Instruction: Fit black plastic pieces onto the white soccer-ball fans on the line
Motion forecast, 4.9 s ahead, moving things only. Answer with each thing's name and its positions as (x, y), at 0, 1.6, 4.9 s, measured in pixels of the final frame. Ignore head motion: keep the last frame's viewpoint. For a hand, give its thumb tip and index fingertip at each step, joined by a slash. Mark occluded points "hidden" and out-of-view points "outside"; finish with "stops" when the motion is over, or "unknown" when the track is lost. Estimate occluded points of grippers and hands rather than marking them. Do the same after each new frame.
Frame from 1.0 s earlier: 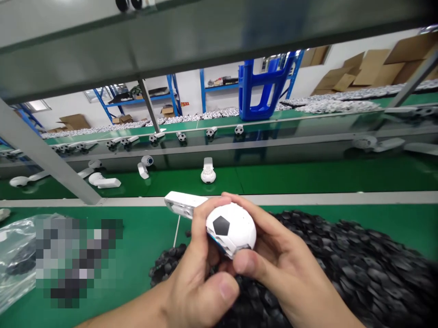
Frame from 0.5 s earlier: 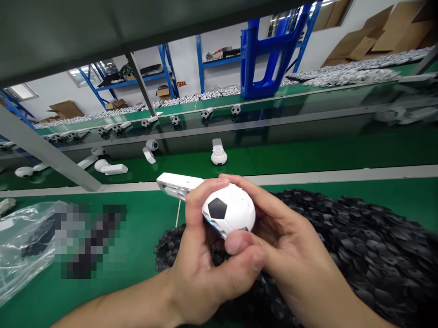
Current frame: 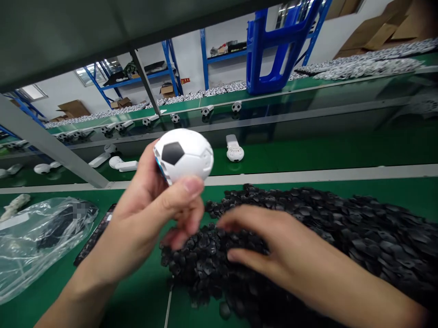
white soccer-ball fan: (183, 157) (224, 195) (226, 204)
left hand: (204, 178)/(194, 150) (231, 213)/(221, 167) (233, 208)/(228, 164)
right hand: (225, 252)/(213, 230) (276, 241)/(255, 247) unknown

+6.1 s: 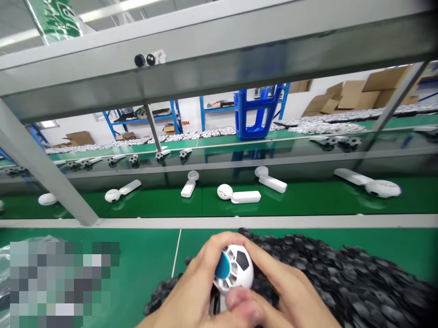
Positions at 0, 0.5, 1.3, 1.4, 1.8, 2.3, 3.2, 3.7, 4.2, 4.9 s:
white soccer-ball fan: (233, 271) (235, 278) (184, 196) (186, 197) (189, 204) stops
white soccer-ball fan: (236, 194) (236, 194) (261, 194) (257, 194) (233, 258) (194, 234) (208, 225) (228, 250) (243, 257) (209, 235)
left hand: (258, 318)/(244, 245) (253, 302)/(234, 241) (200, 202)/(195, 190) (205, 205)/(201, 188) (216, 256)/(224, 249) (198, 221)/(210, 225) (219, 238)/(220, 228) (239, 268)/(240, 248) (249, 285)/(249, 250) (238, 270)/(226, 228)

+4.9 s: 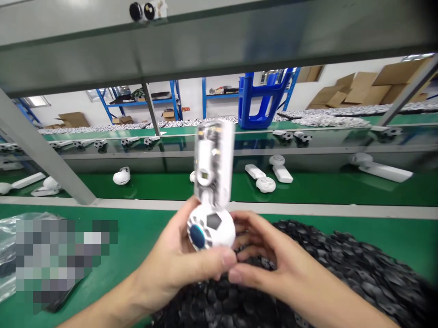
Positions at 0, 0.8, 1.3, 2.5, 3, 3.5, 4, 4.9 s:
white soccer-ball fan: (212, 208) (213, 218) (222, 227) (208, 211) (222, 222) (227, 232) (223, 236) (203, 211)
black pentagon plastic piece: hidden hidden hidden (201, 202) (219, 221) (227, 232) (225, 240) hidden
left hand: (240, 242)/(227, 206) (230, 234)/(236, 218) (243, 264)/(251, 233) (216, 213)/(206, 192) (224, 244)/(224, 200) (237, 260)/(238, 210) (260, 280)/(239, 220) (207, 194)/(207, 193)

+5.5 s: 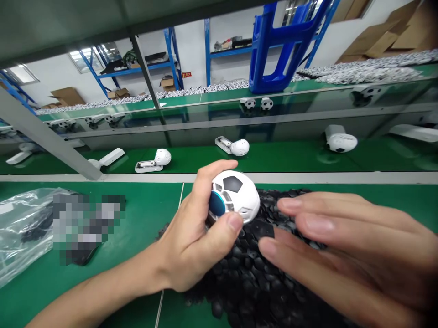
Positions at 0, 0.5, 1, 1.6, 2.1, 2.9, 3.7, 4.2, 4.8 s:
white soccer-ball fan: (234, 198) (240, 202) (255, 207) (222, 204) (216, 199) (260, 224) (266, 236) (280, 247) (215, 140)
black pentagon plastic piece: (264, 231) (256, 223) hidden hidden hidden hidden hidden hidden hidden
left hand: (241, 209)/(239, 165) (248, 216)/(238, 169) (272, 227)/(269, 190) (256, 206)/(233, 166) (238, 189)/(218, 145) (258, 230)/(260, 170) (273, 233)/(275, 192) (298, 249)/(275, 181) unknown
right hand: (279, 255)/(278, 246) (256, 224)/(251, 208) (247, 226)/(246, 174) (241, 236)/(228, 198) unknown

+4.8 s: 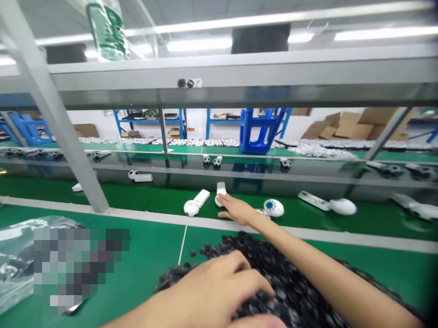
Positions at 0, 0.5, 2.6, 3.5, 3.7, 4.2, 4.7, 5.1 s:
white soccer-ball fan: (220, 194) (269, 207) stops
white soccer-ball fan: (271, 209) (262, 211) (236, 221) (248, 235) (250, 249) (241, 240) (229, 212) (234, 216)
black pentagon plastic piece: hidden hidden hidden hidden hidden hidden (221, 220) (231, 225)
left hand: outside/(277, 295) (258, 289)/(249, 267) (245, 236)/(244, 229) unknown
right hand: (215, 207)/(214, 198) (273, 207)/(276, 209) (261, 264)/(250, 258) (242, 252)/(230, 229) (238, 259)/(226, 238) (241, 255)/(227, 228) (243, 273)/(236, 281) (242, 243)/(251, 242)

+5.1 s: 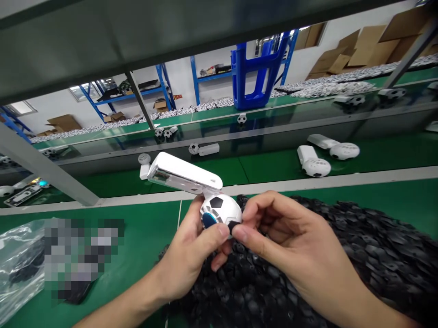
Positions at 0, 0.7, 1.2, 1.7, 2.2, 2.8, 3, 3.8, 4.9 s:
white soccer-ball fan: (207, 197) (211, 211) (187, 178) (180, 184) (216, 202) (220, 209) (223, 211) (225, 214) (221, 220)
black pentagon plastic piece: (216, 202) (219, 220) hidden hidden hidden hidden hidden hidden hidden
left hand: (234, 218)/(225, 204) (258, 239)/(233, 208) (215, 189)/(183, 165) (165, 161)/(187, 162) (213, 201)/(217, 174) (233, 223)/(221, 181) (238, 231)/(231, 186) (261, 260)/(227, 187) (229, 230)/(220, 197)
right hand: (228, 228)/(242, 222) (221, 239)/(217, 197) (246, 264)/(232, 258) (238, 244)/(229, 252) (256, 248)/(242, 260) (238, 231)/(245, 231) (233, 233)/(239, 192) (232, 246)/(228, 187) (233, 239)/(240, 237)

